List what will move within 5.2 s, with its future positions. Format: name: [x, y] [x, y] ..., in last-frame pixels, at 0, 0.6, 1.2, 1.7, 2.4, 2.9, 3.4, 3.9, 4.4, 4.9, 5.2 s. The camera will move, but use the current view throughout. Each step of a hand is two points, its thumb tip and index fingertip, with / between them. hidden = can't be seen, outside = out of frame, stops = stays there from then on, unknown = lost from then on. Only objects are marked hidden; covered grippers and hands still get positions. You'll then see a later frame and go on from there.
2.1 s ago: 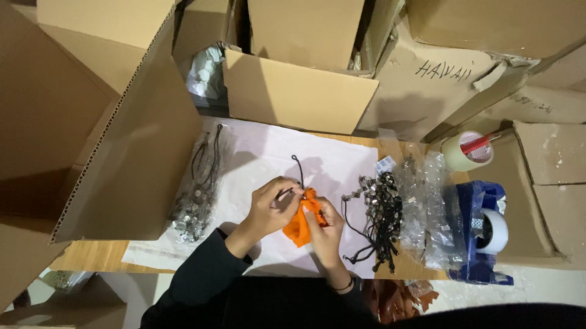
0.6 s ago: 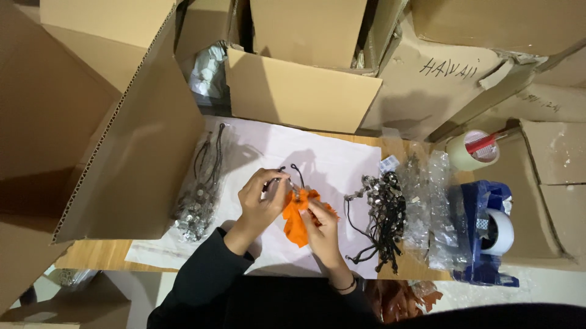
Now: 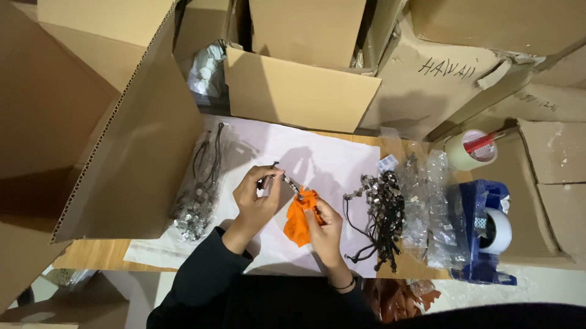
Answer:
orange cloth: [299, 219] [302, 222] [308, 219] [302, 222] [310, 223] [310, 219] [307, 224] [306, 224] [309, 227] [302, 226] [303, 225]
black cord necklace with silver beads: [289, 182] [289, 185] [286, 184] [283, 184] [303, 199] [301, 197] [301, 201] [300, 198] [303, 202] [295, 196] [294, 195]
left hand: [279, 171]/[277, 174] [282, 174]/[278, 178] [273, 171]/[270, 175] [273, 173]/[280, 172] [312, 204]/[317, 197] [310, 196]/[319, 188] [312, 199]/[321, 193] [309, 200]/[314, 196] [315, 201]/[319, 198] [308, 193]/[311, 190] [306, 190]/[308, 189]
right hand: [307, 209]/[303, 206] [309, 207]/[308, 211] [326, 197]/[324, 192] [300, 208]/[299, 208] [325, 201]/[322, 200] [325, 205]/[324, 189] [318, 205]/[318, 208] [318, 207]/[317, 208] [322, 211]/[323, 215] [309, 205]/[303, 209] [315, 205]/[310, 211]

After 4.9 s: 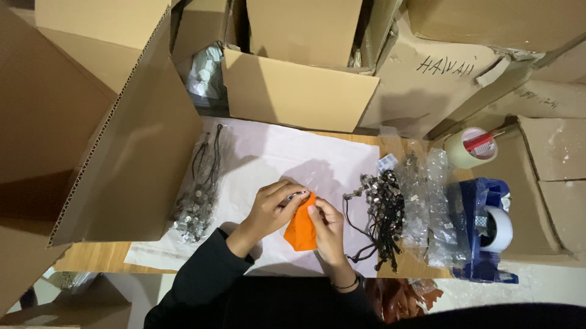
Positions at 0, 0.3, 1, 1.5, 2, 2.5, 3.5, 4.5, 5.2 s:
black cord necklace with silver beads: [294, 196] [293, 195] [293, 191] [292, 193] [295, 195] [296, 198] [299, 198] [297, 195] [289, 183]
left hand: [306, 192]/[309, 189] [304, 189]/[306, 188] [298, 189]/[300, 187] [308, 192]/[310, 193] [305, 196]/[310, 196] [307, 198]/[313, 198] [311, 199]/[312, 197] [308, 194]/[307, 193] [291, 182]/[292, 181]
right hand: [308, 204]/[302, 208] [314, 204]/[309, 210] [319, 203]/[326, 201] [325, 201]/[330, 203] [320, 200]/[316, 197] [316, 204]/[316, 206] [318, 202]/[315, 200] [322, 204]/[318, 221] [327, 204]/[326, 222]

